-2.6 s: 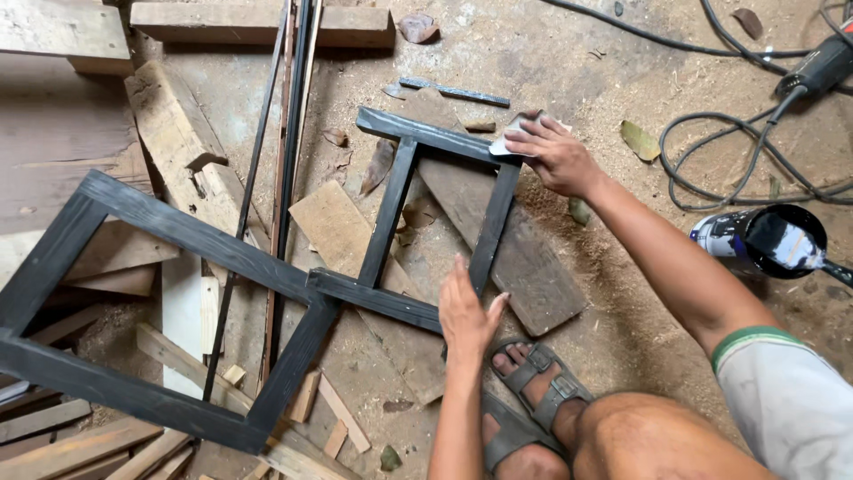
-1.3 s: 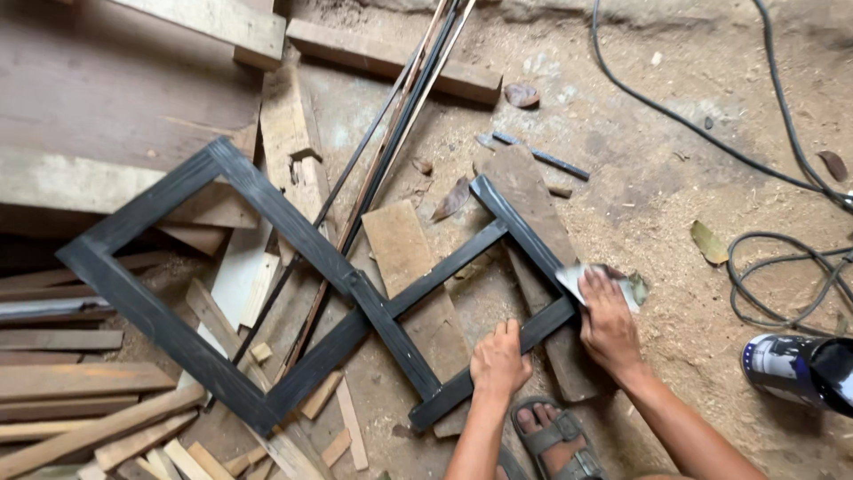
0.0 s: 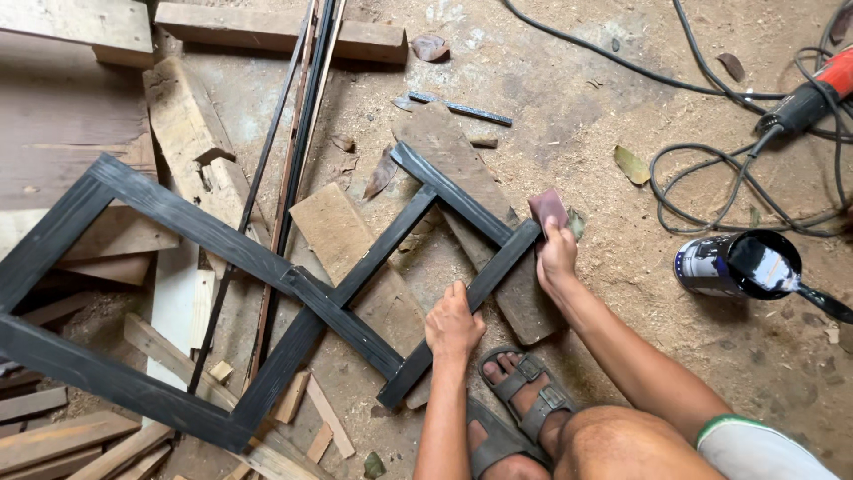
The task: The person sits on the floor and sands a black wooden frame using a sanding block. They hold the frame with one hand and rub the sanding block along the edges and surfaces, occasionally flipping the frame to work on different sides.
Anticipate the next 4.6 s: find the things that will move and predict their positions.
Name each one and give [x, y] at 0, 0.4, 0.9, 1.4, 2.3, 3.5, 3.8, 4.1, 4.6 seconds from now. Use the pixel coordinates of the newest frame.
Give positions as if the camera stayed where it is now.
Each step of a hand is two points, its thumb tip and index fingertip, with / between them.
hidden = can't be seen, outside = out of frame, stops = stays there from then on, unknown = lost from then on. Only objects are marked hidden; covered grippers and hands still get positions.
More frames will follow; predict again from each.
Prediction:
small black wooden frame with crossbar: [418, 273] [418, 274] [417, 273] [418, 272] [404, 274] [429, 267] [429, 266] [428, 269] [409, 244]
maroon sandpaper piece with white backing: [548, 212] [556, 224] [547, 209] [555, 223] [512, 222] [553, 209] [554, 208] [566, 231] [560, 230]
left hand: [478, 323]/[464, 304] [480, 321]/[465, 305] [480, 322]/[465, 305] [480, 321]/[465, 303] [476, 317]/[461, 297] [483, 319]/[475, 298] [482, 320]/[475, 299] [488, 319]/[475, 298] [407, 312]/[417, 286]
right hand: [553, 218]/[551, 227] [563, 236]/[559, 247] [561, 208]/[559, 218] [560, 233]/[558, 241] [519, 254]/[512, 234] [569, 211]/[556, 212] [568, 215]/[551, 210] [567, 253]/[555, 264] [583, 240]/[574, 219]

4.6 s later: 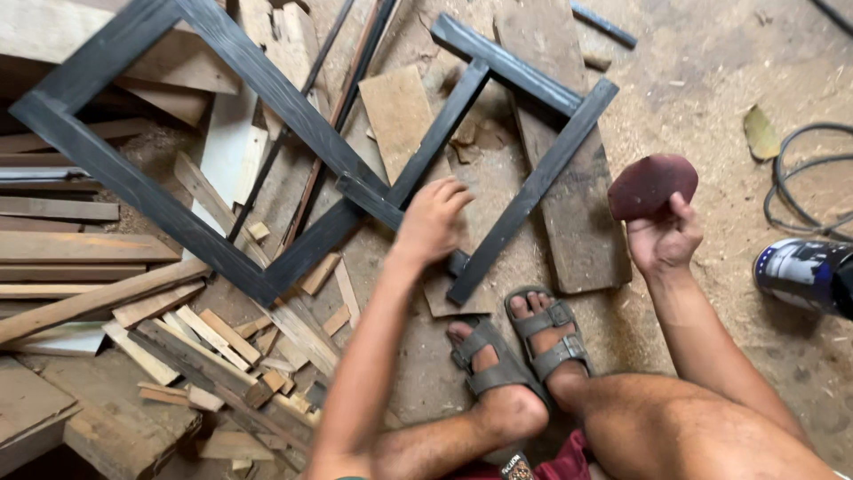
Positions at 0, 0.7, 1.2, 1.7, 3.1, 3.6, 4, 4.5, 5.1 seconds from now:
small black wooden frame with crossbar: [480, 157] [542, 132] [536, 138] [486, 224] [483, 233] stops
maroon sandpaper piece with white backing: [652, 187] [739, 212] [644, 215] [629, 158] [635, 169] [647, 192] [645, 203] [633, 163] [680, 165]
left hand: [456, 228]/[475, 205] [576, 253]/[565, 229] [528, 236]/[522, 218] [521, 304]/[530, 279] [537, 312]/[533, 283] [543, 309]/[535, 282] [548, 314]/[536, 286] stops
right hand: [675, 206]/[674, 180] [754, 216]/[756, 215] [619, 246]/[631, 217] [602, 189]/[607, 155] [623, 201]/[637, 172] [664, 205]/[652, 195] [665, 209]/[652, 202] [619, 195]/[629, 169] [662, 201]/[675, 166]

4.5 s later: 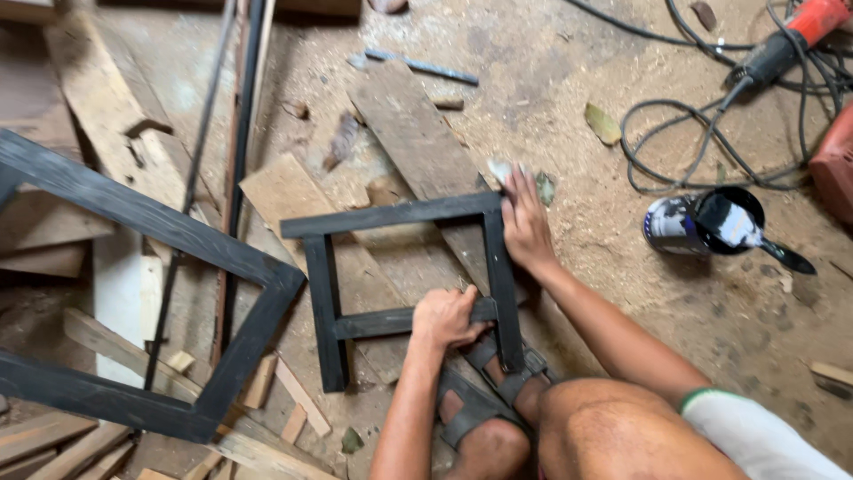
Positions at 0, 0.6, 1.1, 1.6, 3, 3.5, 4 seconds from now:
small black wooden frame with crossbar: [405, 277] [408, 279] [409, 279] [416, 278] [412, 262] [420, 270] [360, 270]
maroon sandpaper piece with white backing: [507, 177] [539, 170] [526, 182] [552, 202] [521, 296] [588, 236] [477, 191]
left hand: [487, 334]/[469, 310] [488, 336]/[469, 312] [489, 335]/[468, 313] [499, 332]/[470, 311] [464, 319]/[440, 302] [461, 296]/[422, 284] [408, 242]/[380, 263]
right hand: [506, 208]/[506, 183] [538, 203]/[536, 172] [525, 193]/[516, 193] [578, 198]/[565, 195] [539, 332]/[518, 306] [611, 261]/[599, 249] [482, 180]/[476, 184]

